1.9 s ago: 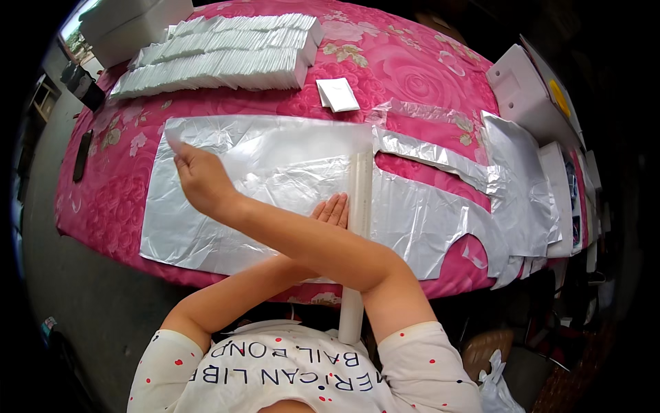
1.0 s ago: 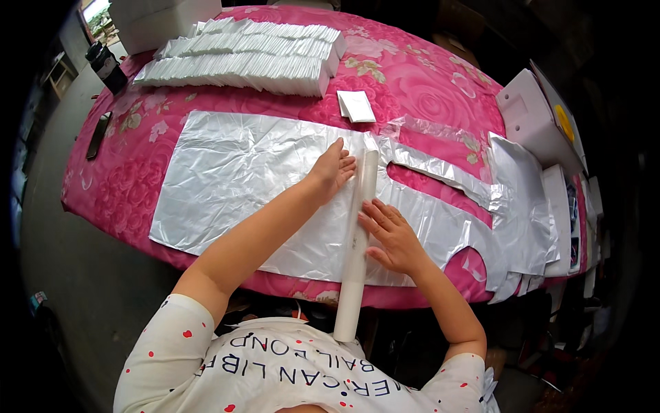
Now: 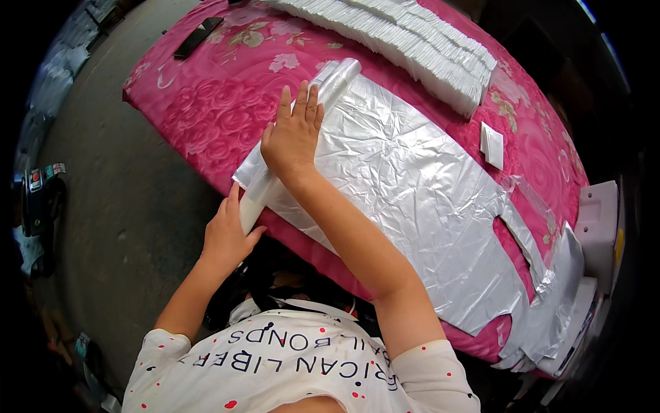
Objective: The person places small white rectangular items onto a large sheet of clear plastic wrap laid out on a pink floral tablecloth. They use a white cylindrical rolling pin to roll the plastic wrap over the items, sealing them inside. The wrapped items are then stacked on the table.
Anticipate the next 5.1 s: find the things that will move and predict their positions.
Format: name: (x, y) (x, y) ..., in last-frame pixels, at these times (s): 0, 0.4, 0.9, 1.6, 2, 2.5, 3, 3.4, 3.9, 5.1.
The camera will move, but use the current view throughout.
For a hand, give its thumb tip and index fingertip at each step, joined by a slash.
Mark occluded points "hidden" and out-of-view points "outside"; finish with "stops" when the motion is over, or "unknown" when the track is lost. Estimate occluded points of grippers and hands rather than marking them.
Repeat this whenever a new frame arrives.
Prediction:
white cylindrical rolling pin: (289, 145) (353, 163) (390, 220) (356, 255) (295, 277) (421, 231) (428, 228) (497, 226) (452, 213) (467, 186)
thin white plastic apron: (294, 136) (372, 153) (424, 217) (397, 252) (460, 230) (443, 216) (431, 225) (434, 231) (422, 235) (441, 219)
left hand: (261, 227)/(237, 184) (263, 253)/(328, 245) (356, 264)/(351, 260) (313, 300)/(315, 287) (238, 299)/(253, 290) (378, 278)/(409, 259) (375, 315)/(401, 276) (366, 306)/(404, 277) (364, 299)/(393, 286) (410, 258)/(424, 209)
right hand: (271, 120)/(291, 86) (371, 129)/(360, 104) (423, 189)/(419, 180) (449, 212)/(447, 219) (516, 213)/(512, 215) (473, 184)/(473, 190) (432, 256)/(444, 232) (496, 268)/(509, 248) (464, 231)/(468, 211) (426, 236)/(422, 244)

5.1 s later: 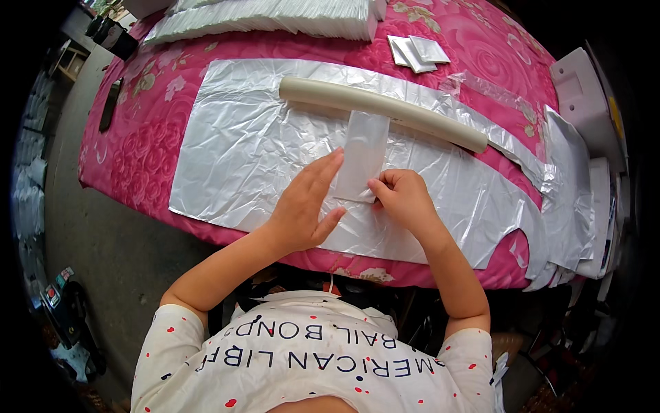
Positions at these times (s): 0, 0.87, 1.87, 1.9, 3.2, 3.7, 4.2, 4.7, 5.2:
thin white plastic apron: (362, 158) (368, 182) (365, 178) (365, 178) (398, 81) (436, 45) stops
stack of white plastic aprons: (325, 160) (325, 160) (325, 160) (325, 160) (325, 160) (325, 160) (325, 160) (403, 157) (391, 165)
left hand: (348, 214)/(340, 155) (340, 208)/(359, 190) (370, 212)/(363, 153) (372, 214)/(362, 154) (284, 266)/(288, 252) (281, 253)/(288, 241) (321, 241)/(337, 230) (364, 213)/(387, 203) (349, 127)/(366, 95)
right hand: (371, 181)/(373, 191) (382, 193)/(371, 176) (370, 181)/(377, 193) (370, 182)/(377, 193) (418, 80)/(416, 73) (419, 118)/(416, 101) (450, 107)/(456, 102) (472, 141)/(479, 124) (535, 188)/(541, 177)

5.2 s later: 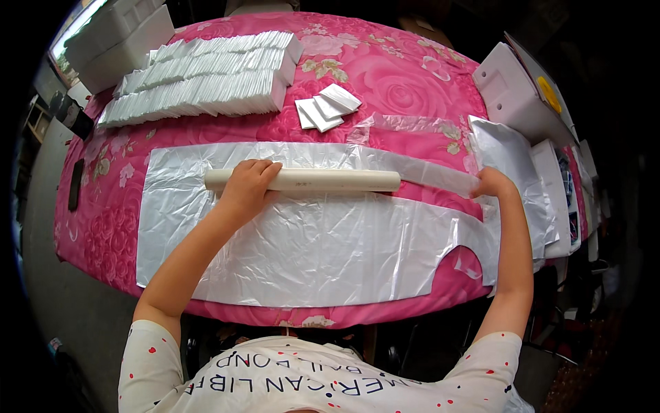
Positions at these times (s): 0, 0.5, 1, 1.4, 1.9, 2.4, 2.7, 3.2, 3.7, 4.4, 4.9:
white cylindrical rolling pin: (301, 181) (303, 234) (303, 234) (303, 234) (303, 234) (303, 234) (303, 234) (303, 234) (303, 234) (296, 229) (469, 243)
thin white plastic apron: (304, 227) (304, 227) (304, 227) (301, 256) (303, 257) (298, 261) (309, 221) stops
stack of white plastic aprons: (304, 227) (283, 246) (294, 221) (298, 220) (308, 222) (311, 222) (311, 219) (324, 218) (308, 222) (313, 226) (313, 226)
left hand: (272, 196)/(281, 165) (256, 149)/(315, 193) (213, 232)/(237, 222) (213, 233)/(230, 233) (205, 230)/(222, 231) (196, 235)/(216, 234) (223, 241)/(246, 241) (326, 186)/(334, 181) (259, 175)/(263, 173) (288, 248)/(308, 221) (233, 255)/(223, 214)
right hand: (473, 200)/(479, 187) (287, 229)/(302, 210) (370, 131)/(359, 120) (391, 126)/(391, 123) (474, 184)/(475, 182) (507, 187)/(509, 181) (389, 193)/(395, 151) (438, 140)/(433, 128) (481, 158)/(475, 157) (336, 283)/(328, 246) (457, 266)/(477, 240)

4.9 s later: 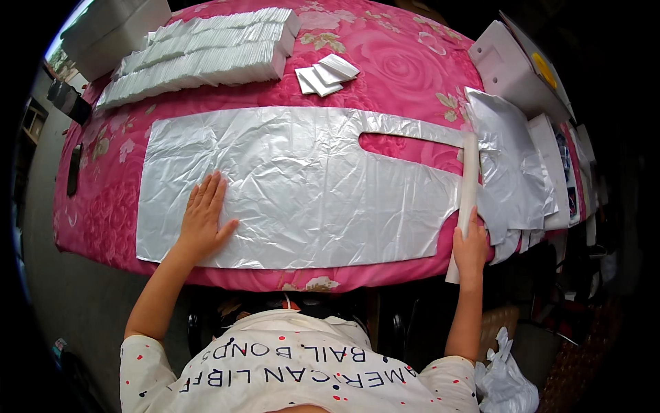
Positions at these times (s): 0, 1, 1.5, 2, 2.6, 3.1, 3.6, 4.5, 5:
white cylindrical rolling pin: (468, 206) (346, 209) (351, 212) (349, 213) (349, 213) (349, 213) (349, 213) (347, 216) (351, 210)
thin white plastic apron: (304, 191) (304, 191) (313, 189) (314, 189) (305, 191) (304, 186) (265, 194) stops
left hand: (233, 221)/(222, 179) (358, 223)/(360, 178) (364, 227)/(368, 185) (381, 224)/(385, 198) (352, 232)/(354, 240) (316, 219)/(319, 228) (181, 206)/(184, 211) (329, 223)/(331, 183) (330, 222)/(331, 182)
right hand: (458, 230)/(477, 205) (488, 220)/(494, 211) (491, 219)/(494, 222) (439, 200)/(443, 198) (362, 263)/(391, 240) (485, 222)/(475, 232) (390, 269)/(400, 262) (345, 289)/(360, 289) (378, 119)/(365, 119)

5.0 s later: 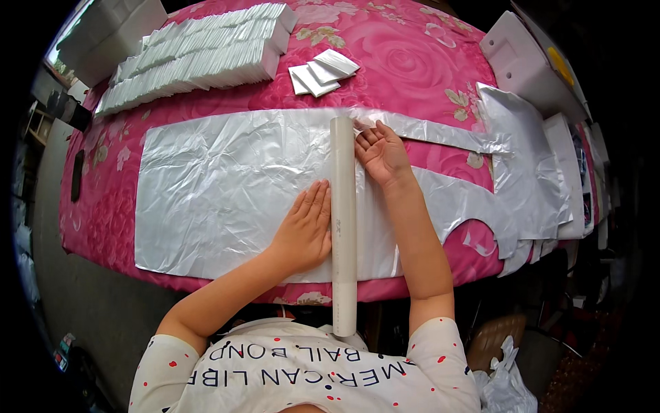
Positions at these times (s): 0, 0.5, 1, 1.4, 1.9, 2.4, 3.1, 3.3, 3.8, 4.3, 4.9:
white cylindrical rolling pin: (343, 225) (343, 225) (343, 225) (340, 229) (323, 220) (193, 222) (156, 222) (163, 218) (244, 247) (242, 273) (233, 316)
thin white plastic apron: (263, 194) (261, 192) (261, 187) (250, 194) (241, 195) (209, 202) (201, 188) (225, 172) (277, 220) (270, 244) (359, 178)
left hand: (327, 232)/(329, 189) (329, 233)/(331, 190) (339, 227)/(339, 190) (310, 158)/(317, 138) (248, 109)/(272, 107) (112, 278)/(123, 258) (175, 309)/(175, 267) (162, 312)/(205, 282) (217, 304)/(240, 298) (211, 317)/(239, 318) (197, 350)/(209, 337)
right hand: (380, 119)/(366, 119) (534, 121)/(532, 107) (160, 191)/(161, 175) (290, 217)/(283, 182) (305, 249)/(294, 209) (187, 242)/(176, 221) (133, 202)/(150, 173) (134, 191)/(150, 163) (273, 144)/(285, 133) (289, 176)/(294, 183) (411, 118)/(411, 123)

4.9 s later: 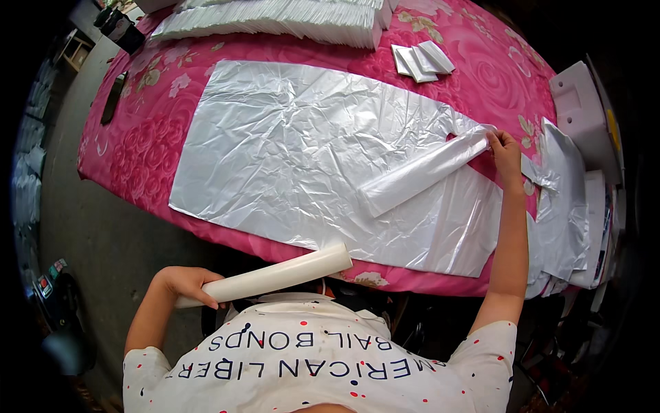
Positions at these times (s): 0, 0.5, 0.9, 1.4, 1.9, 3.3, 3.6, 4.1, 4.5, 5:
white cylindrical rolling pin: (266, 280) (355, 208) (355, 208) (378, 201) (398, 210) (399, 120) stops
thin white plastic apron: (426, 171) (380, 166) (372, 169) (370, 171) (372, 176) (381, 175) (378, 169) (375, 172) (367, 216) (371, 183)
left hand: (218, 311)/(233, 298) (344, 218)/(354, 192) (332, 283)/(355, 239) (343, 297)/(363, 248) (341, 283)/(361, 237) (351, 208)/(354, 170) (363, 226)/(374, 183) (354, 203)/(371, 174) (341, 234)/(366, 215) (358, 188)/(345, 144)
right hand: (487, 131)/(484, 136) (422, 113)/(423, 118) (423, 108)/(427, 102) (384, 217)/(390, 186) (411, 231)/(416, 200) (385, 201)/(383, 205) (383, 194)/(384, 199) (391, 195)/(383, 170) (385, 225)/(375, 214) (384, 188)/(387, 198)

